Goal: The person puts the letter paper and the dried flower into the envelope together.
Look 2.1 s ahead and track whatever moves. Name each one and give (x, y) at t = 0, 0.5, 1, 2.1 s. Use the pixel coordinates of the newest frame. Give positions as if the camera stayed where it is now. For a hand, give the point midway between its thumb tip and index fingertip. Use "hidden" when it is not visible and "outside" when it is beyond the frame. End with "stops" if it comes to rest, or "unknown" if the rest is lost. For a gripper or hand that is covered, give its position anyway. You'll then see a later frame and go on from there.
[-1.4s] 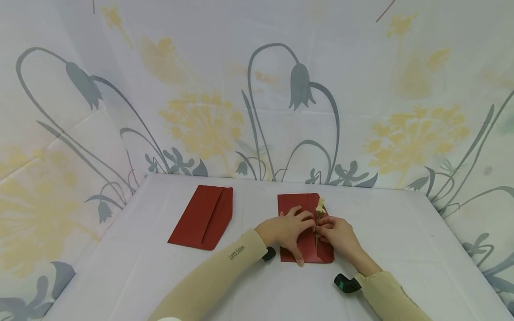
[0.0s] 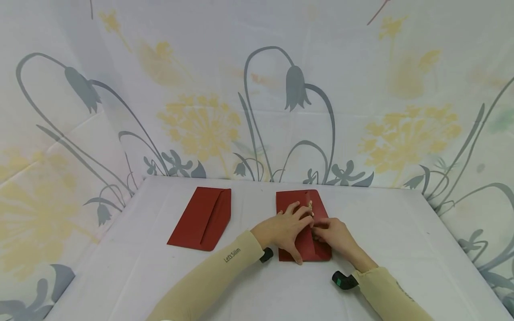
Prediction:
right hand: (312, 226) (318, 219) (317, 213) (312, 215)

